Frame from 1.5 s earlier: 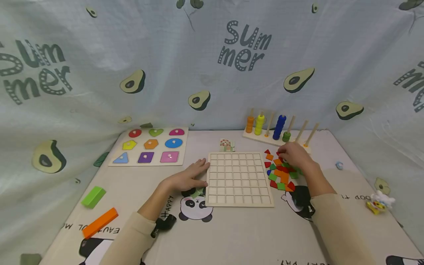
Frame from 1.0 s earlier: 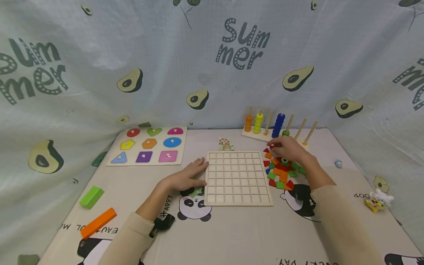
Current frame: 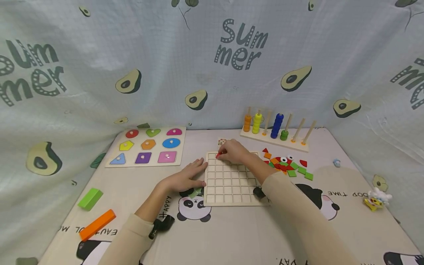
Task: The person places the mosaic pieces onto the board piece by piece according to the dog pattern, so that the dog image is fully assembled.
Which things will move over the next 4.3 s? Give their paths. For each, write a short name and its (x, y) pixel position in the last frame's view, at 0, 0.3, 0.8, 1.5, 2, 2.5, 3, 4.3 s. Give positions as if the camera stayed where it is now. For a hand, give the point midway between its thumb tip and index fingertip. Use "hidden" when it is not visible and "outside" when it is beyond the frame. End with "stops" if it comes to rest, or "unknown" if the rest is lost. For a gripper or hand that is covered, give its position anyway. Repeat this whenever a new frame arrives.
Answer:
orange square tile: (268, 155) (268, 155) (268, 155) (268, 156) (236, 147) (225, 155) stops
right hand: (215, 157) (215, 156) (254, 140) (263, 155) (232, 146) (221, 153) (227, 146) (261, 160)

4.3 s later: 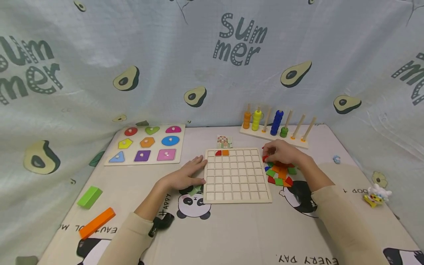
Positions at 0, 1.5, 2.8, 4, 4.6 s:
red quarter-circle tile: (265, 158) (232, 153) stops
red quarter-circle tile: (304, 160) (304, 160) (303, 158) (211, 156) (211, 160)
right hand: (261, 158) (227, 153) (297, 159) (207, 158) (212, 154)

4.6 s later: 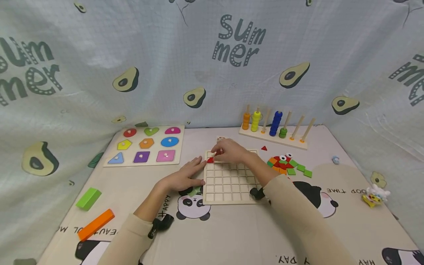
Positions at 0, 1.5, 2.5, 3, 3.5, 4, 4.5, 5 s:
white eye tile: (283, 158) (272, 152) (218, 159) stops
right hand: (211, 155) (266, 150) (213, 158) (214, 159) (222, 149) (265, 141) (261, 147) (260, 150)

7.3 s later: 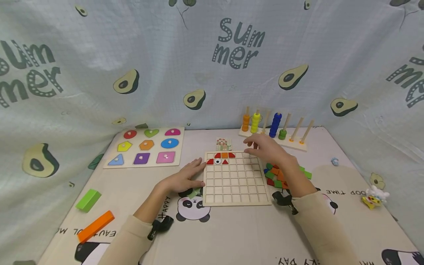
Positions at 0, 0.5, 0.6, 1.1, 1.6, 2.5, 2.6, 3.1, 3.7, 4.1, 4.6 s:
white eye tile: (289, 156) (289, 156) (289, 156) (291, 156) (246, 150) (232, 161) stops
red quarter-circle tile: (278, 159) (278, 159) (278, 159) (278, 159) hidden hidden hidden hidden (277, 158) (278, 158) (261, 150)
right hand: (241, 148) (279, 149) (282, 153) (287, 156) (243, 150) (229, 161) (228, 162) (244, 148) (273, 159) (273, 160) (257, 149)

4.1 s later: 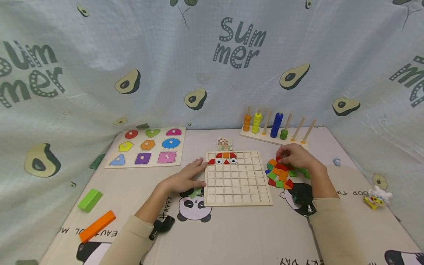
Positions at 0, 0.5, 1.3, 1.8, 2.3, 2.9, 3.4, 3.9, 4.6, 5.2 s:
red quarter-circle tile: (279, 158) (262, 150) (240, 160) stops
green square tile: (294, 165) (294, 165) (294, 165) (294, 165) (294, 165) (294, 164) (291, 154) (231, 153) (212, 167) (211, 168)
right hand: (275, 160) (258, 149) (236, 159) (237, 157) (274, 148) (290, 165) (286, 153) (230, 153) (210, 168) (232, 150)

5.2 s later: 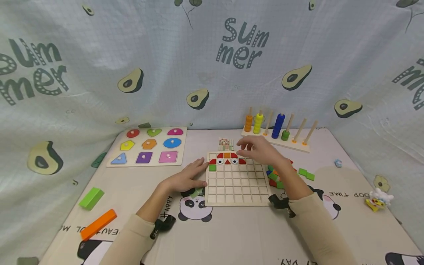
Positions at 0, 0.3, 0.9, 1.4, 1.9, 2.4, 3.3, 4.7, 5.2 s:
red quarter-circle tile: (291, 162) (291, 162) (290, 160) (287, 154) (224, 166) (220, 168) stops
small red tile: (279, 167) (279, 167) (279, 167) (279, 167) (279, 167) (279, 167) (279, 167) (271, 162) (233, 163)
right hand: (234, 150) (262, 146) (285, 161) (281, 152) (223, 164) (218, 167) (249, 146) (266, 163) (230, 163)

